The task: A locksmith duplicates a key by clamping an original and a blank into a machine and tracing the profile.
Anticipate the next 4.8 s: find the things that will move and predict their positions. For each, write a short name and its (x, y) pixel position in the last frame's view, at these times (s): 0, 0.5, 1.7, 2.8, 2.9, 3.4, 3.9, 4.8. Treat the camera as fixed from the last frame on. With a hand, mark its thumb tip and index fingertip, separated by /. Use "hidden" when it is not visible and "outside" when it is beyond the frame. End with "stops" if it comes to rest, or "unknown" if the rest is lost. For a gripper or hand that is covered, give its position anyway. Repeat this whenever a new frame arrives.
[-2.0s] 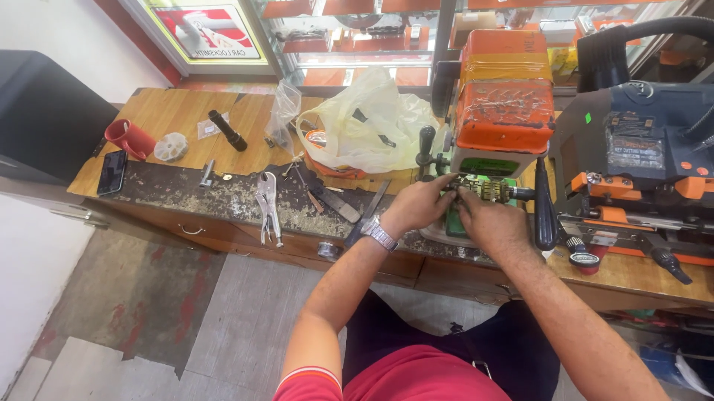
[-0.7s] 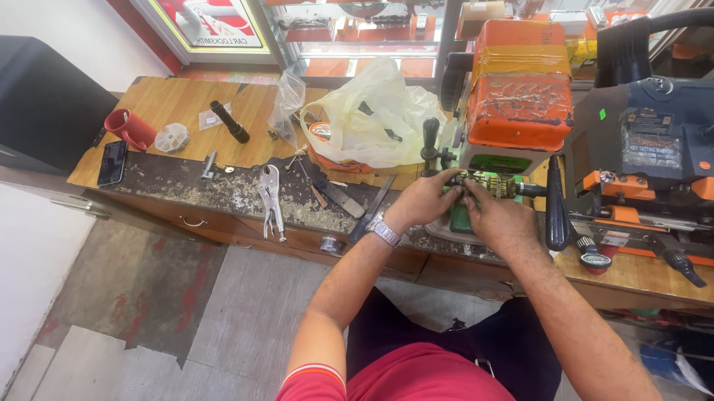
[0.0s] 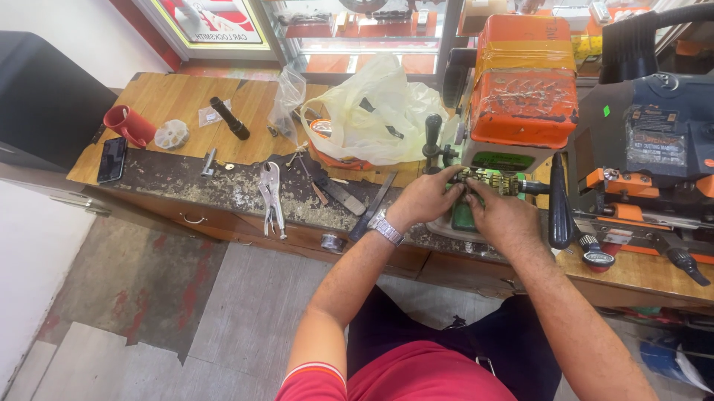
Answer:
left hand: (461, 188)/(462, 166) (462, 189)/(463, 167) (430, 185)/(433, 173) (440, 178)/(438, 179) (438, 180)/(434, 182) (441, 164)/(437, 185) (434, 158)/(436, 173) (446, 183)/(434, 181)

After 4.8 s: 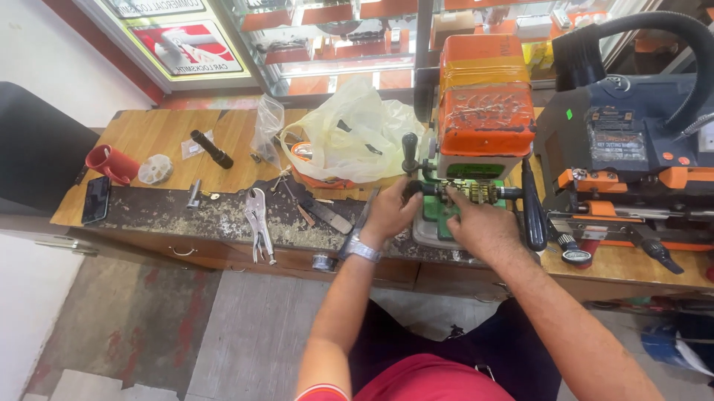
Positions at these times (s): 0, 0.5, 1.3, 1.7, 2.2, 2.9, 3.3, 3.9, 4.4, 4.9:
black clamp knob: (417, 187) (422, 190) (423, 189) (422, 190) (405, 200) (405, 200) (405, 200) hidden hidden hidden
left hand: (426, 196)/(415, 195) (413, 204)/(410, 190) (408, 200)/(410, 184) (410, 210)/(406, 193) (479, 362)/(492, 349) outside (474, 340)/(477, 326) (375, 207)/(380, 204) (389, 190)/(394, 191) (381, 182)/(393, 187)
right hand: (456, 223)/(453, 199) (455, 226)/(451, 201) (455, 225)/(450, 198) (458, 219)/(453, 195) (474, 348)/(461, 341) outside (479, 338)/(480, 324) (402, 196)/(413, 189) (402, 199)/(415, 194) (398, 203)/(404, 194)

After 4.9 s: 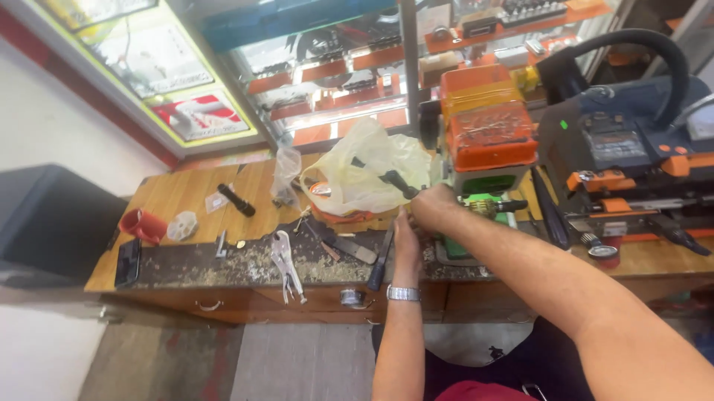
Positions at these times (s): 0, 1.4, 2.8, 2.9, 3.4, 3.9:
left hand: (402, 203)/(412, 208) (428, 213)/(419, 209) (403, 248)/(404, 249) (407, 245)/(410, 251) (405, 163)/(400, 151) (413, 165)/(407, 158)
right hand: (418, 223)/(423, 214) (454, 310)/(451, 298) (512, 343)/(508, 344) (514, 343)/(510, 344) (515, 338)/(505, 336) (536, 233)/(551, 202)

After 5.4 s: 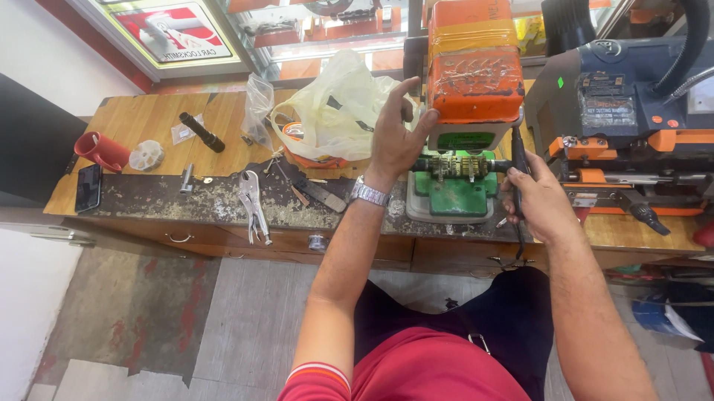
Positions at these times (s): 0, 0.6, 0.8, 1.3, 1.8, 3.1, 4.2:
long black feed lever: (520, 173) (519, 171) (520, 168) (520, 170) (519, 164) (551, 188) (550, 68)
left hand: (437, 113)/(415, 80) (435, 108)/(415, 70) (435, 109)/(418, 72) (400, 99)/(408, 80) (393, 124)/(379, 101) (413, 115)/(416, 132) (421, 126)/(422, 129)
right hand: (515, 172)/(518, 152) (513, 172)/(513, 151) (514, 172)/(514, 151) (513, 175)/(523, 151) (517, 171)/(530, 146) (585, 260)/(615, 218) (572, 4)/(542, 18)

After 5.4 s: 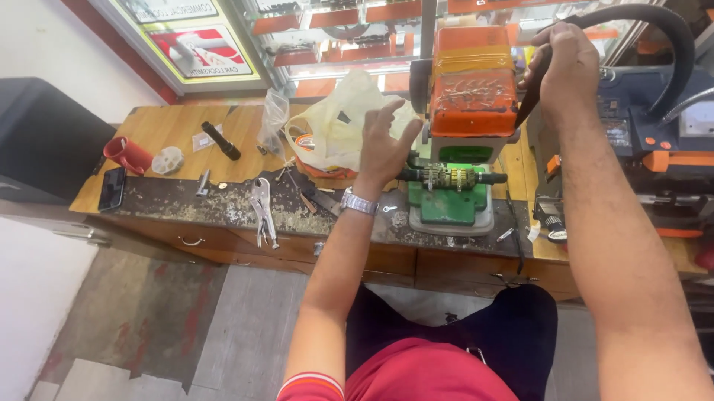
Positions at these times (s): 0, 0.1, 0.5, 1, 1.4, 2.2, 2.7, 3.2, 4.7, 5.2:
long black feed lever: (533, 87) (536, 88) (536, 113) (522, 157) (518, 168) (516, 170) (512, 175) (510, 174) (493, 166) (493, 166)
left hand: (418, 122)/(405, 103) (436, 122)/(418, 97) (446, 122)/(420, 85) (445, 124)/(416, 84) (444, 124)/(416, 85) (444, 123)/(413, 84) (444, 126)/(416, 84) (447, 126)/(418, 80) (447, 129)/(410, 82) (453, 128)/(411, 79)
right hand: (559, 36)/(536, 47) (558, 42)/(538, 47) (566, 72)/(535, 86) (537, 188)/(518, 156) (526, 197)/(519, 163) (512, 200)/(521, 161) (514, 195)/(520, 158) (518, 195)/(523, 157) (515, 185)/(520, 145) (518, 188)/(520, 148)

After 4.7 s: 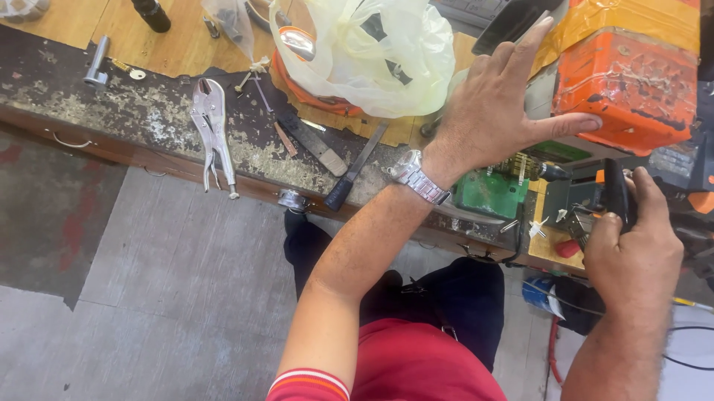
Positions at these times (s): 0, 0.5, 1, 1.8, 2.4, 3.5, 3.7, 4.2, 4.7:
long black feed lever: (617, 195) (616, 197) (614, 199) (625, 181) (636, 185) (628, 191) stops
left hand: (588, 128)/(546, 20) (596, 127)/(553, 15) (591, 130)/(558, 25) (589, 98)/outside (557, 103)/(567, 16) (575, 112)/(570, 23) (580, 115)/(570, 21) stops

